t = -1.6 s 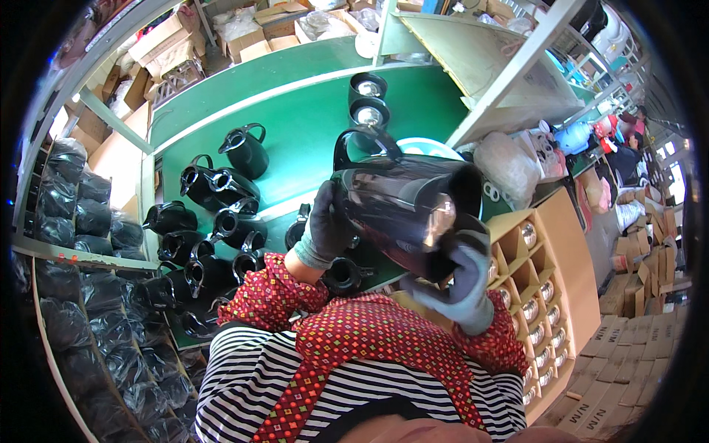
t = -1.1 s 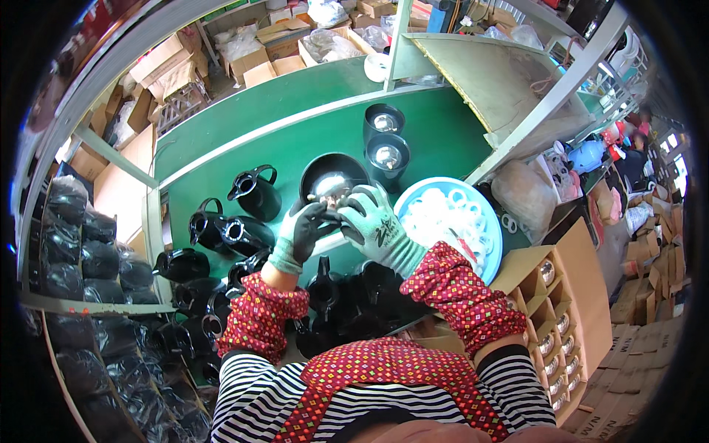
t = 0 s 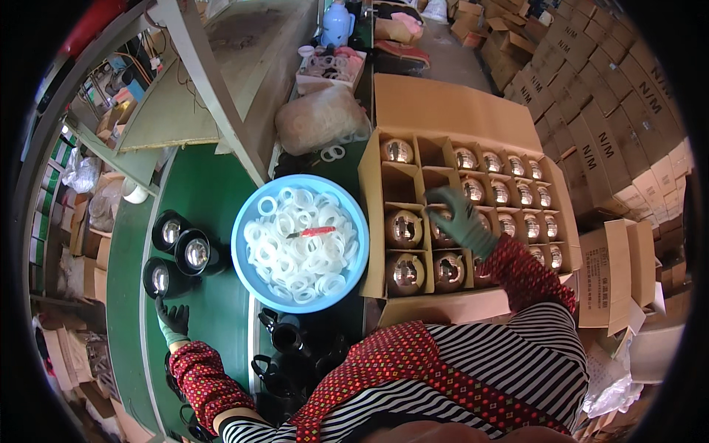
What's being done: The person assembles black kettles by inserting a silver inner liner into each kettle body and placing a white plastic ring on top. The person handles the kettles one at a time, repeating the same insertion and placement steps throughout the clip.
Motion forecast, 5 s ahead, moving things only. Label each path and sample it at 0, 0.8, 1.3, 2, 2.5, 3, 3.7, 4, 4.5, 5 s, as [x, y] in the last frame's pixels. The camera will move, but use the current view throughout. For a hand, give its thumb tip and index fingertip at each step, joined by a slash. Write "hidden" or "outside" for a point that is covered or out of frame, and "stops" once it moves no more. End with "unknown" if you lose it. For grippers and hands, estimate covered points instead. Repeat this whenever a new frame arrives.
black kettle body: [286, 333] [286, 333] [286, 333] [286, 333] [286, 333] [286, 333] [281, 333] [279, 332] [361, 352] [412, 339]
silver inner liner: [397, 152] [384, 147] [400, 128] [397, 311] [401, 304] [387, 331] [396, 285] [403, 260] [397, 288] [388, 324]
white plastic ring: hidden hidden [271, 256] [334, 325] [349, 346] [335, 342] [356, 281] [365, 252] hidden hidden
left hand: [162, 300]/[159, 300] [277, 265]/[259, 256] [275, 258]/[265, 254] [329, 334]/[313, 313] [375, 352]/[337, 335] [331, 369]/[314, 329] [313, 319]/[256, 316] [300, 329]/[246, 321] [397, 434]/[273, 402] [445, 382]/[363, 348]
right hand: [425, 214]/[428, 194] [378, 158]/[378, 135] [402, 144]/[393, 107] [424, 326]/[423, 263] [434, 302]/[412, 245] [405, 356]/[396, 294] [416, 308]/[407, 254] [422, 280]/[430, 246] [407, 301]/[396, 270] [411, 329]/[392, 307]

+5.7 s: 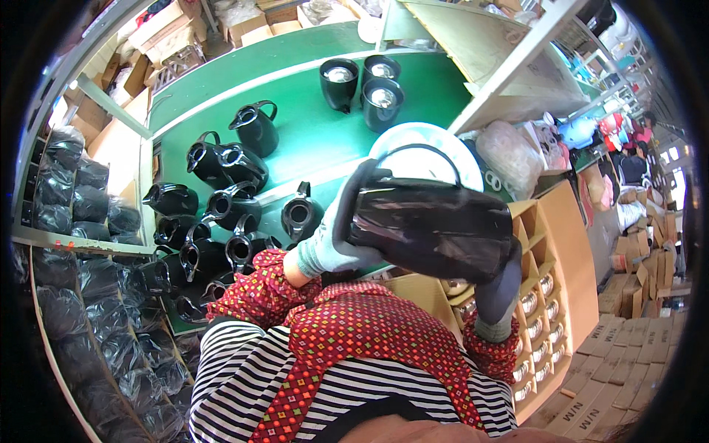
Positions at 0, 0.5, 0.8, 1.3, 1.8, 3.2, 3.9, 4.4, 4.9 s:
black kettle with silver liner: [382, 103] [382, 103] [382, 103] [382, 103] [382, 103] [376, 102] [377, 101] [384, 101] [405, 107]
black kettle body: [430, 227] [340, 112] [335, 108] [330, 105] [326, 102] [326, 102] [326, 102] [342, 107] [359, 103]
silver inner liner: [378, 164] [343, 112] [334, 110] [330, 108] [325, 105] [325, 105] [325, 105] [342, 108] [359, 103]
left hand: [377, 261]/[371, 166] [312, 152]/[293, 132] [312, 91]/[299, 85] [328, 77]/[319, 77] [322, 77]/[316, 77] [323, 78]/[315, 81] [318, 88]/[302, 96] [326, 102]/[325, 109] [342, 101]/[337, 106]
right hand: [473, 259]/[478, 233] [347, 144]/[341, 126] [336, 133]/[327, 120] [330, 128]/[324, 124] [319, 126]/[319, 111] [367, 128]/[371, 112] [365, 126]/[370, 108] [377, 127]/[380, 113] [410, 131]/[411, 118]

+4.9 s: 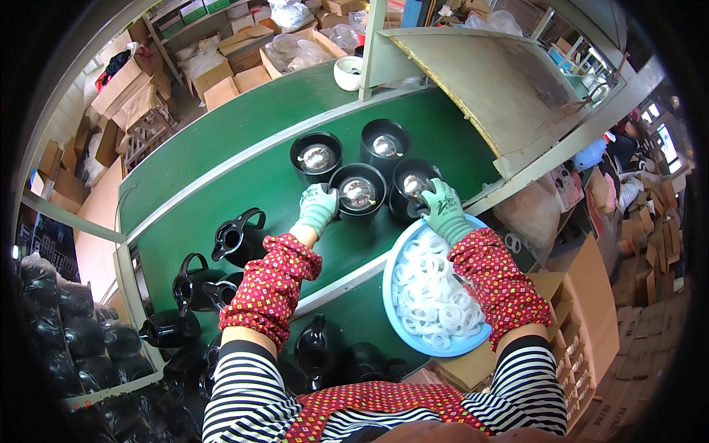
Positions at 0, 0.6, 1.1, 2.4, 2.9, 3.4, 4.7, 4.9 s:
black kettle with silver liner: [317, 157] [317, 157] [321, 153] [337, 167] stops
black kettle with silver liner: [414, 187] [441, 178] [451, 177] stops
black kettle body: [358, 192] [361, 190] [384, 190] stops
silver inner liner: [358, 193] [361, 191] [389, 188] stops
silver inner liner: hidden hidden hidden hidden [571, 340] [564, 331] [491, 416] [491, 417]
left hand: [336, 188]/[329, 192] [338, 187]/[330, 187] [366, 175]/[354, 150] [364, 256]/[369, 219] [341, 359]/[350, 333] [415, 316]/[411, 293] [429, 433]/[436, 420] outside/[436, 428]
right hand: [422, 214]/[423, 197] [442, 196]/[446, 182] [446, 191]/[454, 178] [421, 253]/[431, 221] [564, 344]/[576, 333] [555, 333]/[569, 313] [480, 442]/[541, 389] [501, 439]/[534, 380]

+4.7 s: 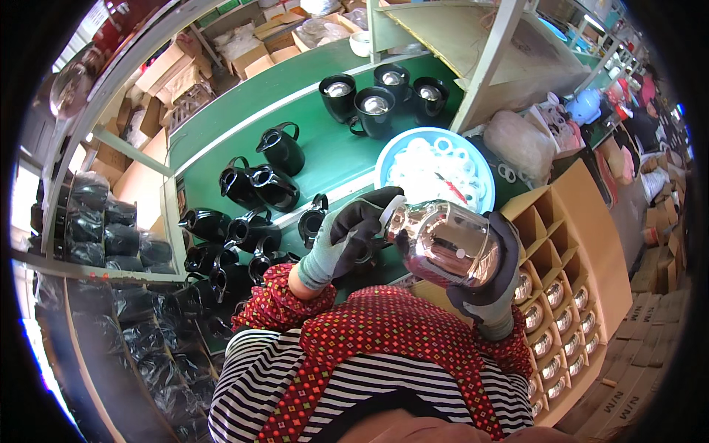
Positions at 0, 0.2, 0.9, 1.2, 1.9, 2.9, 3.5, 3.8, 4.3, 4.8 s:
black kettle body: [281, 151] [281, 151] [281, 151] [284, 154] [400, 209] [485, 281] [465, 268] [451, 257] [363, 177] [335, 123]
silver inner liner: [445, 244] [443, 242] [433, 222] [443, 230] [469, 264] [470, 268] [450, 253] [439, 246] [392, 166] [331, 120]
white plastic ring: [391, 216] [391, 226] [414, 198] [420, 204] hidden hidden hidden hidden hidden hidden
left hand: [374, 228]/[386, 227] [379, 241]/[384, 232] [357, 184]/[342, 144] [278, 155]/[263, 138] [343, 228]/[338, 160] [463, 331]/[499, 233] [438, 315]/[456, 209] [422, 304]/[432, 194] [310, 195]/[327, 175] [356, 247]/[344, 216]
right hand: [443, 289]/[494, 219] [460, 274]/[486, 212] [470, 232]/[444, 216] [470, 236]/[449, 220] [479, 269]/[462, 242] [484, 296]/[482, 266] [485, 275]/[481, 249] [486, 262]/[482, 237] [378, 228]/[390, 214] [339, 148]/[331, 138]

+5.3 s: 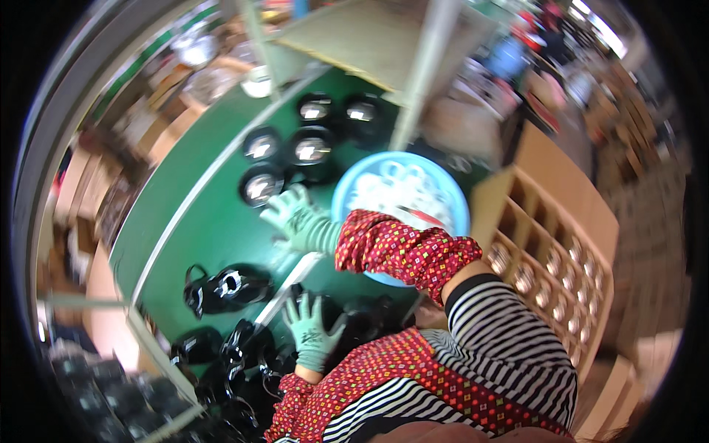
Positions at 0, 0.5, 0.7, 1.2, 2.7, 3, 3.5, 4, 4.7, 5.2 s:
black kettle body: [240, 286] [240, 286] [240, 286] [240, 286] [240, 286] [240, 286] [256, 284] [258, 264] [482, 340] [495, 344]
silver inner liner: hidden hidden [553, 259] [553, 250] [502, 327] [473, 318] [471, 300] [480, 302] [478, 322] [476, 337]
white plastic ring: hidden hidden hidden hidden [447, 334] [441, 335] [447, 275] [448, 286] hidden hidden
left hand: [343, 319]/[319, 297] [322, 315]/[306, 294] [322, 315]/[306, 296] [370, 252]/[361, 238] [446, 356]/[446, 345] [451, 340]/[446, 316] [269, 272]/[227, 244] [261, 284]/[221, 242] [495, 396]/[519, 337] [500, 401]/[522, 344]
right hand: [279, 244]/[267, 214] [535, 244]/[546, 226] [542, 257]/[550, 241] [544, 262]/[558, 233] [523, 325]/[522, 266] [498, 298]/[466, 284] [452, 322]/[485, 266] [466, 322]/[476, 286] [488, 344]/[483, 306] [503, 332]/[486, 301]

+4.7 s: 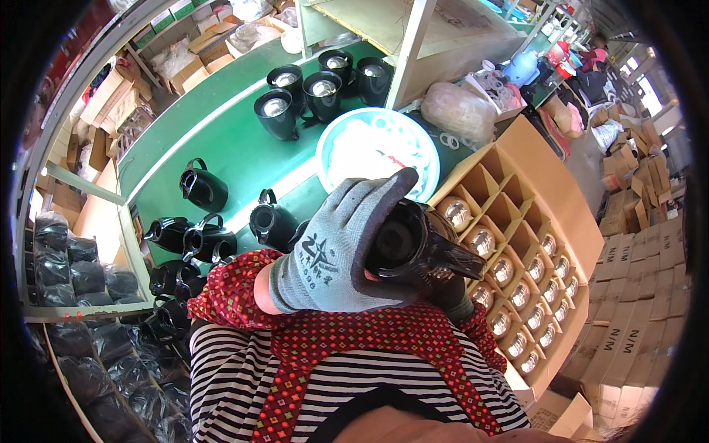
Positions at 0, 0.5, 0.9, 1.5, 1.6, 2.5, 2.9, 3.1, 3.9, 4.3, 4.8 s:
black kettle body: [408, 244] [419, 250] [353, 183] [236, 122] [236, 117] [251, 107] stops
silver inner liner: [410, 232] [405, 245] [310, 175] [233, 120] [235, 114] [247, 100] stops
silver inner liner: [502, 269] [502, 269] [502, 269] [502, 269] [502, 269] [502, 269] [480, 248] [478, 244] [457, 232] [422, 211] [397, 214]
left hand: [404, 294]/[411, 173] [407, 300]/[415, 182] [302, 205]/[295, 164] [297, 224]/[276, 194] [297, 225]/[276, 194] [282, 227]/[263, 195] [276, 222]/[260, 192] [292, 199]/[285, 172] [368, 181]/[364, 178] [359, 208]/[365, 189] [363, 232]/[348, 179]
right hand: [420, 269]/[425, 233] [437, 257]/[429, 229] [413, 245]/[422, 208] [246, 144]/[236, 131] [242, 136]/[233, 123] [301, 173]/[306, 150] [471, 256]/[484, 233] [466, 257]/[484, 231] [471, 259]/[498, 219] [436, 243]/[464, 194] [409, 236]/[409, 208]

